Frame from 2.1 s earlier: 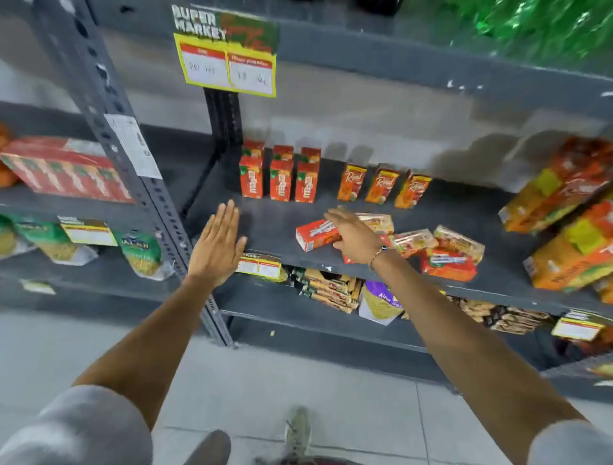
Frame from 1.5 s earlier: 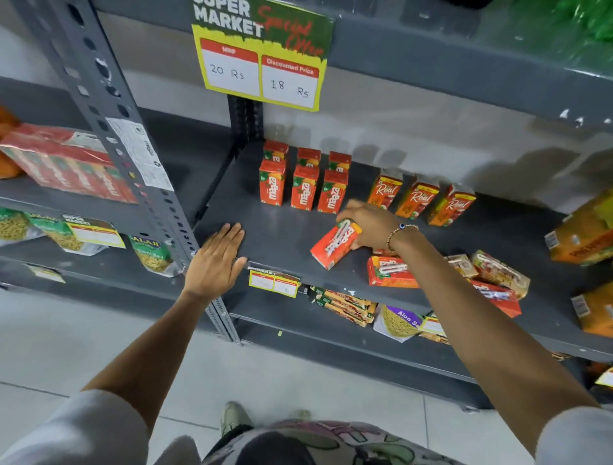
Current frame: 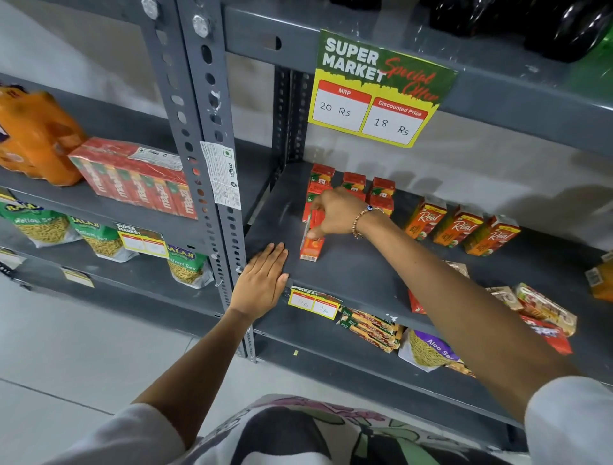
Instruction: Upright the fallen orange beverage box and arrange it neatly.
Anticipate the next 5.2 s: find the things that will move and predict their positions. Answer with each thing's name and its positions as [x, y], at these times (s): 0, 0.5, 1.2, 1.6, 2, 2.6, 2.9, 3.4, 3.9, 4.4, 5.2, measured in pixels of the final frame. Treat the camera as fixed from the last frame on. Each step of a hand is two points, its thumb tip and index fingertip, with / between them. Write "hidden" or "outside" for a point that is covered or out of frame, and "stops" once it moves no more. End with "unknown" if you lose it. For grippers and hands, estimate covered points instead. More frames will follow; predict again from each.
orange Maaza juice box: [416, 303] [416, 303] [416, 303] [429, 304] [416, 268] [353, 241] [344, 241] [341, 243] [341, 247] [340, 245] [343, 242]
left hand: [285, 267]/[280, 256] [284, 268]/[280, 258] [360, 313]/[353, 287] [361, 299]/[348, 278] [325, 297]/[315, 274] [288, 271]/[281, 258] [287, 271]/[280, 258] [286, 270]/[280, 259] [285, 271]/[280, 259] [285, 270]/[280, 259] [368, 315]/[360, 290]
right hand: [305, 234]/[317, 215] [290, 206]/[319, 213] [432, 316]/[429, 289] [425, 317]/[422, 284] [396, 277]/[418, 252] [328, 239]/[366, 237] [327, 243]/[363, 224] [358, 239]/[336, 214] [333, 236]/[352, 228] [327, 213]/[353, 219] [490, 283]/[492, 273]

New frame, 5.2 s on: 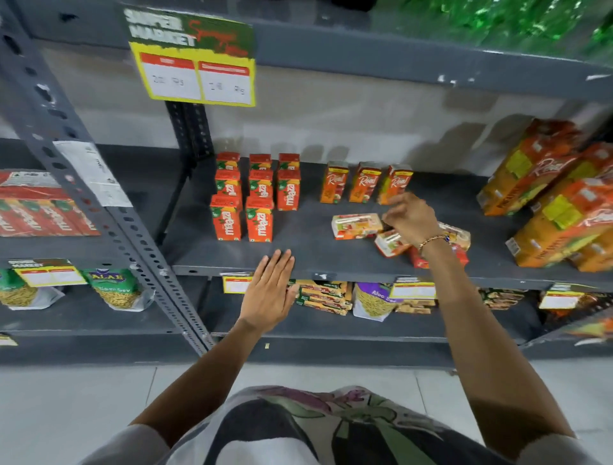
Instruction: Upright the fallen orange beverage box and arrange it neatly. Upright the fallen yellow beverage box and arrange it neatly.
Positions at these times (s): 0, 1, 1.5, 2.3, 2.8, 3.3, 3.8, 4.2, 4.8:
orange Maaza juice box: [443, 258] [376, 238] [304, 214] [295, 225] stops
small yellow Real juice box: [456, 236] [456, 236] [456, 236] [456, 236] [456, 236] [456, 236] [456, 236] [456, 236] [438, 231]
left hand: [300, 279]/[291, 260] [294, 273]/[279, 258] [219, 260]/[208, 248] [216, 259]/[209, 250] [216, 260]/[210, 250] [218, 265]/[210, 250] [217, 263]/[210, 249] [250, 270]/[245, 255] [349, 264]/[329, 252]
right hand: [392, 221]/[393, 212] [364, 245]/[379, 221] [284, 218]/[315, 216] [311, 216]/[278, 204] [295, 220]/[288, 194] [273, 207]/[296, 202] [274, 195]/[297, 203] [350, 190]/[355, 203] [431, 236]/[440, 221]

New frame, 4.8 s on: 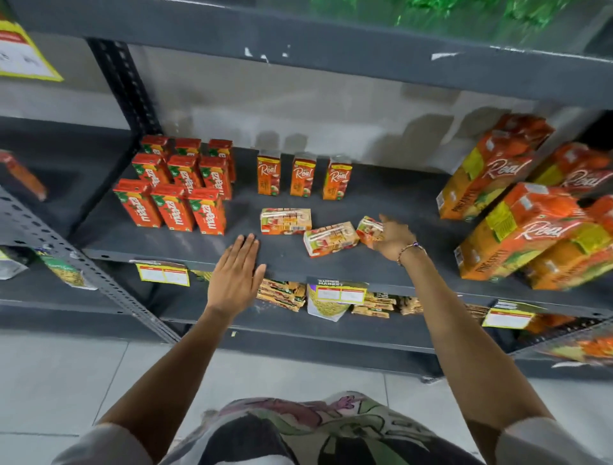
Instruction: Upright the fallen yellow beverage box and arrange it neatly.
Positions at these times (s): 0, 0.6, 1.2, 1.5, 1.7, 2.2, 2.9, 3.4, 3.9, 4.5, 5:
small yellow Real juice box: [373, 232] [371, 235] [361, 239] [361, 239] [356, 238] [355, 238] [354, 233] stops
small yellow Real juice box: [330, 239] [330, 239] [330, 239] [330, 239] [330, 239] [330, 239] [314, 241] [303, 218] [308, 231] [310, 237] [313, 237]
left hand: [261, 261]/[251, 247] [263, 261]/[252, 247] [262, 262]/[253, 247] [262, 264]/[252, 248] [261, 265]/[252, 248] [263, 266]/[253, 247] [245, 261]/[240, 246] stops
right hand: [365, 237]/[380, 221] [342, 240]/[378, 234] [385, 235]/[348, 214] [379, 230]/[352, 214] [359, 237]/[360, 219] [342, 221]/[372, 218] [315, 250]/[294, 233] [299, 219]/[317, 179] [294, 229]/[325, 219] [336, 223]/[295, 213] [304, 219]/[326, 214]

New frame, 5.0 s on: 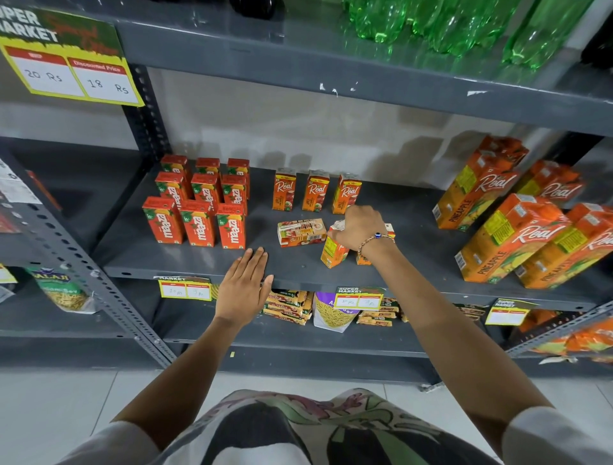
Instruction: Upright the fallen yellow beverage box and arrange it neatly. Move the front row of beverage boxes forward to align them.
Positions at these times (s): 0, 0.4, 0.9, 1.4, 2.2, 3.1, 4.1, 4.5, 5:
small yellow Real juice box: [381, 240] [381, 240] [381, 240] [381, 240] [381, 240] [381, 240] [381, 240] [381, 240] [369, 239]
small yellow Real juice box: [302, 232] [302, 232] [302, 232] [299, 233] [294, 234] [303, 240] [293, 242] [298, 235] [302, 235]
left hand: [269, 272]/[261, 260] [270, 273]/[261, 260] [268, 273]/[259, 259] [267, 276]/[258, 259] [261, 276]/[255, 255] [261, 278]/[255, 257] [262, 275]/[255, 255] [309, 242]/[277, 201] [317, 252]/[308, 239]
right hand: [327, 231]/[346, 226] [322, 223]/[347, 224] [295, 215]/[292, 202] [292, 245]/[282, 219] [276, 234]/[310, 218] [288, 231]/[297, 215] [278, 212]/[303, 224] [374, 181]/[373, 187] [351, 256]/[354, 239]

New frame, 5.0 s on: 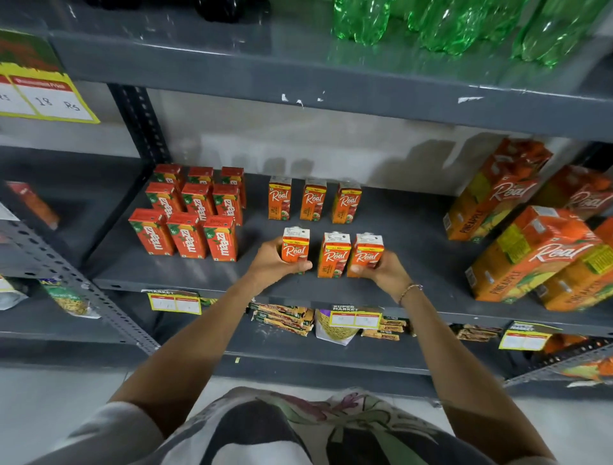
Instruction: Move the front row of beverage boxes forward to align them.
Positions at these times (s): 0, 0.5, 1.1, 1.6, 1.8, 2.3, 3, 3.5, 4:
orange Maaza juice box: [152, 232] [152, 232] [152, 232] [152, 232] [152, 232] [152, 232] [160, 233] [153, 251] [146, 256]
orange Maaza juice box: [188, 235] [188, 235] [188, 235] [188, 235] [188, 235] [188, 235] [189, 234] [185, 253] [179, 258]
orange Maaza juice box: [221, 238] [221, 238] [221, 238] [221, 238] [221, 238] [221, 238] [216, 235] [213, 254] [209, 259]
small yellow Real juice box: [365, 254] [345, 259] [348, 271] stops
small yellow Real juice box: [334, 254] [320, 259] [320, 270] stops
small yellow Real juice box: [295, 248] [293, 255] [293, 266] stops
left hand: [310, 267]/[302, 252] [309, 273]/[303, 254] [308, 285]/[303, 264] [311, 289]/[304, 262] [295, 266]/[286, 234] [144, 212]/[122, 189] [177, 244]/[180, 226] [165, 266]/[177, 249] [161, 273]/[172, 251]
right hand: [347, 271]/[352, 253] [326, 274]/[333, 254] [327, 286]/[332, 264] [327, 288]/[336, 263] [345, 251]/[348, 231] [209, 225]/[232, 209] [196, 245]/[207, 225] [196, 263]/[203, 247] [185, 270]/[202, 248]

